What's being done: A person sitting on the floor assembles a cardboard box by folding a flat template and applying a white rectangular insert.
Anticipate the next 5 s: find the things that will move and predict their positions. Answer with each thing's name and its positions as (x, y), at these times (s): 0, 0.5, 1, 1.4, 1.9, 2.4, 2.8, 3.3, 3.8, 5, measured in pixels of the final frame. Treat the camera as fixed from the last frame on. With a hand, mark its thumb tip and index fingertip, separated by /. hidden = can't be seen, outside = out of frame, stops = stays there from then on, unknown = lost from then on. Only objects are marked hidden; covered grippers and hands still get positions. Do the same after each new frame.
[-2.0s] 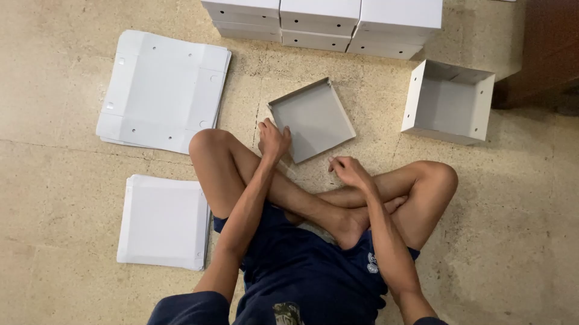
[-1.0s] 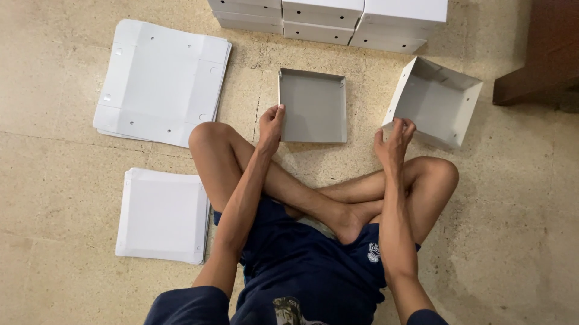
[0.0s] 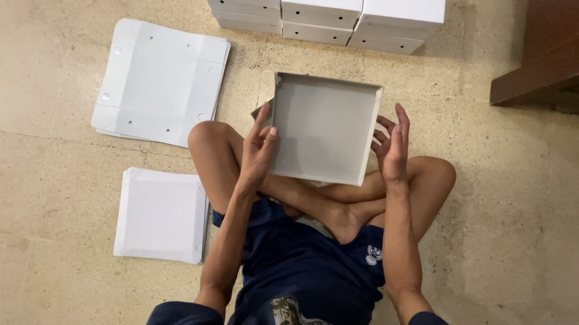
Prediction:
shallow white cardboard box lid: (324, 128) (322, 159) (325, 166) (329, 176) (308, 197) (337, 196) (326, 226) (334, 212) (353, 190) (356, 148)
deep white cardboard box base: (262, 112) (262, 112) (262, 112) (262, 112) (262, 112) (262, 112) (262, 112) (262, 112) (322, 141) (332, 134)
left hand: (268, 133)/(261, 111) (289, 128)/(281, 110) (282, 124)/(290, 123) (288, 131)/(295, 134) (273, 145)/(283, 141) (307, 147)/(313, 135) (321, 161)/(324, 146) (318, 135)/(303, 117) (314, 163)/(333, 152) (300, 143)/(301, 135)
right hand: (400, 126)/(398, 108) (359, 143)/(373, 114) (362, 151)/(375, 124) (368, 164)/(391, 136) (371, 206)/(343, 162) (347, 221)/(323, 200) (341, 210)/(318, 209) (361, 197)/(334, 200) (382, 195)/(359, 191) (393, 162)/(386, 156)

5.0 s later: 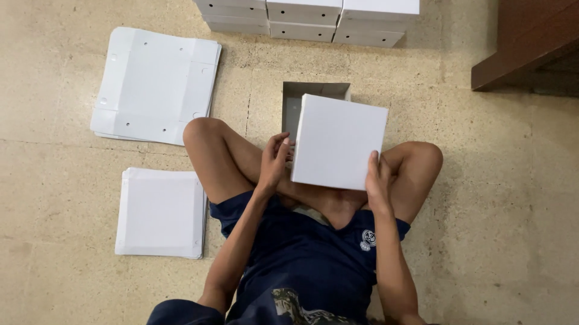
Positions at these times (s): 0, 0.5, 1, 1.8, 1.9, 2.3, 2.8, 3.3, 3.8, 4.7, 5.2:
shallow white cardboard box lid: (340, 143) (315, 109) (315, 109) (317, 109) (318, 110) (319, 108) (317, 108) (323, 109) (324, 108) (285, 123) (287, 140)
deep white cardboard box base: (303, 101) (303, 101) (303, 101) hidden hidden hidden hidden hidden hidden (313, 106) (312, 134)
left hand: (287, 141)/(288, 135) (286, 116)/(281, 117) (288, 113)/(282, 116) (285, 130)/(281, 137) (284, 132)/(281, 138) (286, 130)/(280, 122) (285, 111)/(286, 106) (284, 111)/(288, 105) (286, 113)/(288, 121) (307, 137)/(300, 134) (302, 156)/(294, 151)
right hand: (374, 151)/(369, 148) (343, 111)/(347, 119) (344, 110)/(351, 113) (351, 135)/(349, 146) (351, 136)/(349, 147) (346, 136)/(350, 138) (321, 99)/(343, 84) (298, 123)/(298, 102) (345, 122)/(347, 128) (294, 175)/(302, 142) (306, 146)/(308, 119)

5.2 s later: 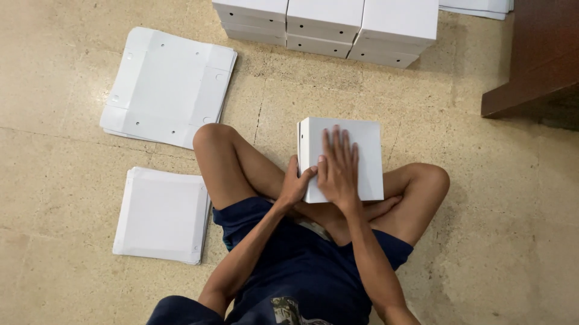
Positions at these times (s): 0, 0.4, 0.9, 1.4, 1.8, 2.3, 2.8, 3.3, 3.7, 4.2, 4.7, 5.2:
shallow white cardboard box lid: (300, 149) (268, 134) (339, 134) (336, 152) (321, 158) (322, 165) (313, 151) (283, 103) (255, 3) outside outside outside
deep white cardboard box base: (343, 160) (314, 146) (304, 151) (294, 157) (280, 159) (282, 153) hidden hidden hidden (253, 5) (249, 7) (250, 32)
left hand: (314, 166)/(306, 159) (283, 157)/(278, 152) (311, 161)/(304, 148) (321, 174)/(291, 160) (300, 181)/(278, 163) (292, 186)/(277, 159) (272, 174)/(267, 154) (244, 126)/(240, 115) (216, 26)/(215, 26) outside outside (178, 178)/(175, 168)
right hand: (321, 158)/(324, 131) (347, 161)/(371, 147) (342, 176)/(366, 156) (328, 190)/(330, 181) (347, 185)/(356, 172) (349, 179)/(360, 179) (346, 182)/(347, 173) (311, 125)/(325, 121) (285, 26)/(298, 28) outside outside (330, 187)/(338, 172)

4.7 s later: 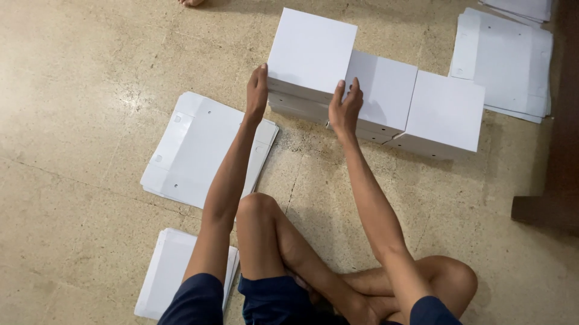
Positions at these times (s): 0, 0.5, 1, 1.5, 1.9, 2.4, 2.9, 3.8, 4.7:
shallow white cardboard box lid: (311, 51) (310, 84) stops
deep white cardboard box base: (301, 95) (301, 120) stops
flat white and grey cardboard box template: (209, 153) (209, 153) (209, 153) (209, 153) (209, 153) (209, 153) (209, 153) (209, 153) (200, 165)
left hand: (264, 65)/(264, 66) (201, 258)/(199, 245) (253, 242)/(241, 232) (250, 245)/(239, 235) (247, 239)/(241, 232) (215, 205)/(193, 202) (216, 189)/(191, 185) (220, 184)/(199, 176) (218, 184)/(198, 176)
right hand: (343, 82)/(355, 79) (350, 277)/(360, 262) (325, 250)/(336, 235) outside/(331, 320) (307, 305)/(313, 288) (268, 219)/(277, 201) (246, 154)/(251, 135) (238, 135)/(251, 126) (240, 131)/(248, 128)

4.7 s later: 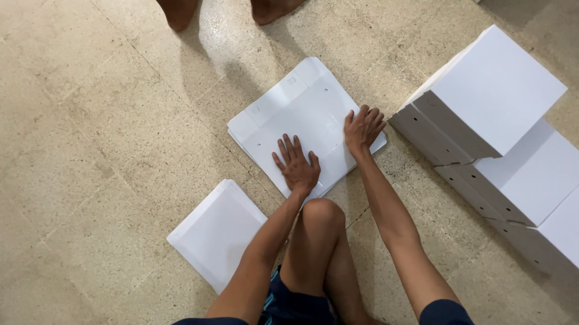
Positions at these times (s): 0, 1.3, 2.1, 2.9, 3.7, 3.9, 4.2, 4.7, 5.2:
flat white and grey cardboard box template: (306, 128) (305, 128) (288, 148) (424, 273) (417, 248) (418, 245) (421, 254) (413, 251) (426, 259)
left hand: (311, 153)/(296, 136) (313, 154)/(296, 138) (313, 162)/(284, 141) (366, 230)/(373, 230) (363, 243)/(360, 239) (361, 242)/(358, 240) (381, 268)/(375, 256) (388, 276)/(384, 271) (407, 279)/(415, 263)
right hand: (352, 112)/(362, 112) (349, 106)/(359, 108) (323, 174)/(319, 167) outside (395, 307)/(411, 285) (389, 302)/(417, 283) (377, 300)/(418, 284) (418, 315)/(450, 322) (424, 320)/(451, 317)

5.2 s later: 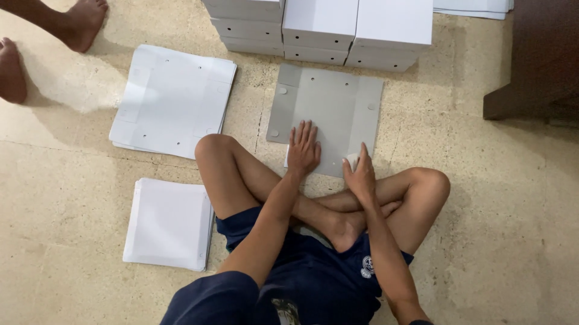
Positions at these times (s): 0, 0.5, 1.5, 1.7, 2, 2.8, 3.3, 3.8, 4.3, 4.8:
left hand: (318, 143)/(316, 129) (325, 151)/(311, 135) (332, 157)/(331, 129) (331, 157)/(331, 129) (328, 162)/(335, 133) stops
right hand: (344, 159)/(363, 144) (335, 170)/(340, 156) (359, 149)/(376, 140) (360, 144)/(369, 142) (320, 145)/(331, 137) (336, 111)/(345, 104) (335, 150)/(343, 143) (333, 156)/(342, 152) (338, 117)/(344, 110) (361, 105)/(386, 98)

